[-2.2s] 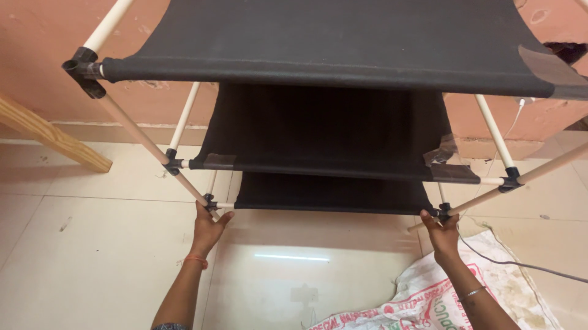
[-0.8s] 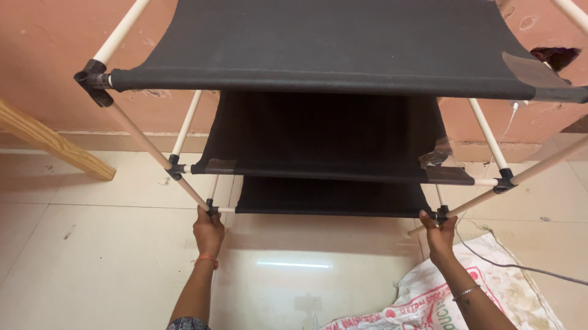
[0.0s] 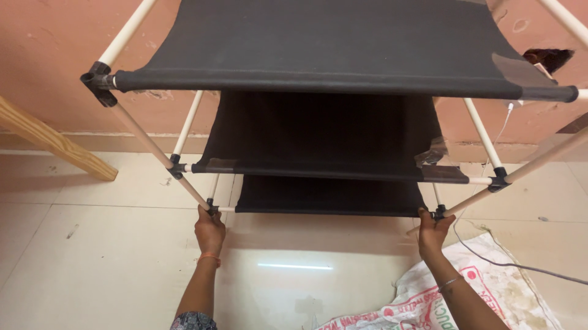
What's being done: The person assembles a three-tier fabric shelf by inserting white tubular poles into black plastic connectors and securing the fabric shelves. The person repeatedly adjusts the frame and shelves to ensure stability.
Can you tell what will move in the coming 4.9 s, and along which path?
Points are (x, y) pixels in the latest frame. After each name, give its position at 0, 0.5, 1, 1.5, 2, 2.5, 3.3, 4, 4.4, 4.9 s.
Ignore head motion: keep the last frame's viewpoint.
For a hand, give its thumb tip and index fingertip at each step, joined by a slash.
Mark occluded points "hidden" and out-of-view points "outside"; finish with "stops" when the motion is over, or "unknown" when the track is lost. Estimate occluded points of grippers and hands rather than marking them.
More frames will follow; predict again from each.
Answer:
left hand: (217, 214)/(211, 206) (216, 216)/(210, 206) (215, 216)/(210, 206) (217, 217)/(211, 207) (215, 216)/(209, 207) (216, 216)/(209, 205) (219, 216)/(213, 206) (216, 202)/(220, 208) stops
right hand: (422, 207)/(440, 208) (426, 206)/(443, 208) (425, 206)/(443, 207) (425, 206)/(440, 207) (414, 217)/(439, 206) (422, 222)/(420, 221) (428, 215)/(434, 205) (433, 207)/(430, 214) (435, 207)/(433, 216) (432, 202)/(441, 210)

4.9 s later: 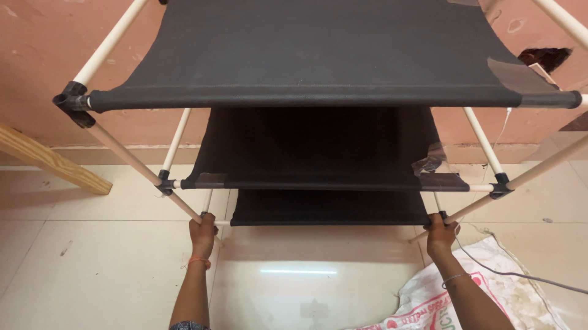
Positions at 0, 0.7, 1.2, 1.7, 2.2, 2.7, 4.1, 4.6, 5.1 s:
left hand: (211, 214)/(213, 222) (211, 213)/(217, 217) (211, 213)/(214, 220) (210, 211)/(212, 219) (214, 208)/(216, 205) (217, 213)/(217, 206) (178, 175)/(174, 168) stops
right hand: (433, 207)/(443, 214) (431, 207)/(429, 210) (432, 206)/(440, 210) (436, 204)/(437, 211) (433, 204)/(436, 207) (437, 205)/(443, 207) (498, 178)/(503, 163) stops

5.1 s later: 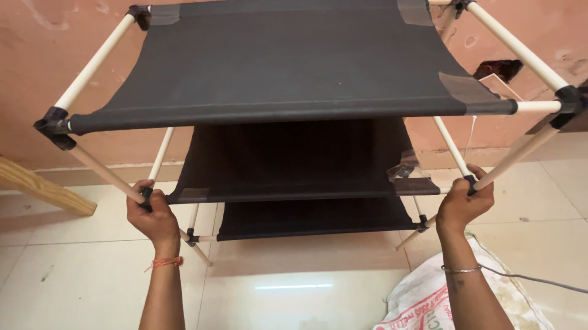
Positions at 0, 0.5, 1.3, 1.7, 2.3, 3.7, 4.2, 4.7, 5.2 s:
three-tier black fabric shelf with white poles: (301, 152) (299, 153) (295, 152) (295, 151) (294, 153) (291, 150) (292, 151) (286, 153) (288, 157)
left hand: (156, 192)/(153, 184) (158, 194)/(155, 185) (64, 108)/(78, 107) (77, 94)/(77, 104) (65, 110)/(77, 101) (49, 103)/(68, 124) (83, 111)/(74, 119) (66, 108)/(45, 113) (189, 112)/(196, 88)
right hand: (464, 182)/(468, 168) (463, 174)/(466, 163) (548, 90)/(540, 76) (544, 81)/(531, 81) (560, 83)/(539, 96) (562, 103)/(536, 127) (560, 105)/(537, 126) (543, 106)/(524, 113) (446, 102)/(452, 81)

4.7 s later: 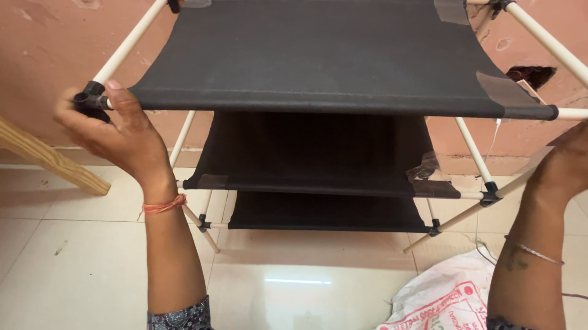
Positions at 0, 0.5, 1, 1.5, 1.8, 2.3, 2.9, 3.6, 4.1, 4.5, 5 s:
left hand: (109, 86)/(87, 89) (229, 99)/(239, 75) (234, 90)/(239, 76) (187, 107)/(182, 92) (174, 107)/(169, 84) (179, 125)/(170, 89) (174, 81)/(166, 88) (187, 74)/(162, 78) (149, 103)/(153, 77) (151, 114)/(160, 81) (144, 116)/(155, 80)
right hand: (587, 121)/(564, 127) (489, 110)/(499, 88) (502, 113)/(507, 99) (484, 119)/(519, 103) (476, 139)/(514, 112) (498, 109)/(516, 104) (510, 83)/(530, 99) (515, 89)/(535, 97) (496, 137)/(515, 93) (493, 140)/(513, 115) (488, 132)/(519, 114)

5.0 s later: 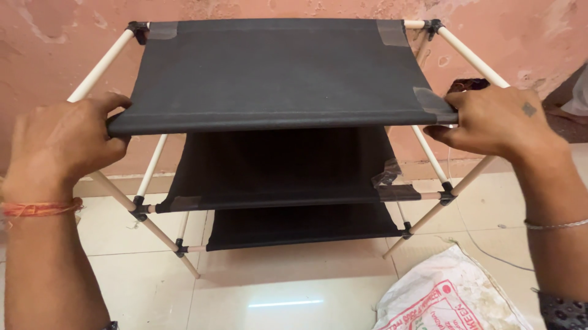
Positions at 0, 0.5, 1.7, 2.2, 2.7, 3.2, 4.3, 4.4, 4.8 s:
left hand: (111, 138)/(121, 103) (119, 141)/(126, 108) (82, 99)/(97, 96) (126, 136)/(114, 109) (120, 137)/(119, 106) (111, 122)/(113, 95) (77, 118)/(91, 103) (85, 122)/(94, 103) (124, 139)/(112, 103)
right hand: (432, 132)/(456, 115) (449, 145)/(475, 135) (439, 99)/(486, 119) (445, 104)/(471, 104) (440, 136)/(460, 119) (458, 98)/(468, 104) (453, 97)/(479, 111) (460, 101)/(480, 106) (462, 114)/(479, 113)

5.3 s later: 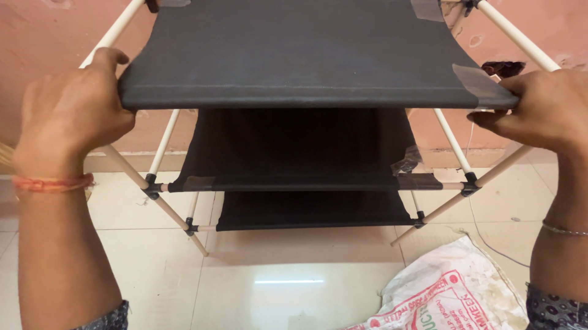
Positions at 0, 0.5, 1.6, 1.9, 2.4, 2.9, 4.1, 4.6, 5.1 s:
left hand: (126, 101)/(117, 60) (115, 97)/(105, 46) (113, 112)/(96, 83) (110, 127)/(94, 89) (56, 73)/(91, 109) (93, 70)/(98, 88) (92, 140)/(117, 152) (93, 145)/(121, 154) (140, 168)/(150, 171)
right hand: (478, 118)/(502, 104) (501, 89)/(518, 99) (495, 103)/(526, 96) (503, 115)/(534, 94) (571, 90)/(545, 98) (564, 89)/(557, 104) (503, 133)/(505, 155) (496, 137)/(499, 159) (467, 165)/(468, 166)

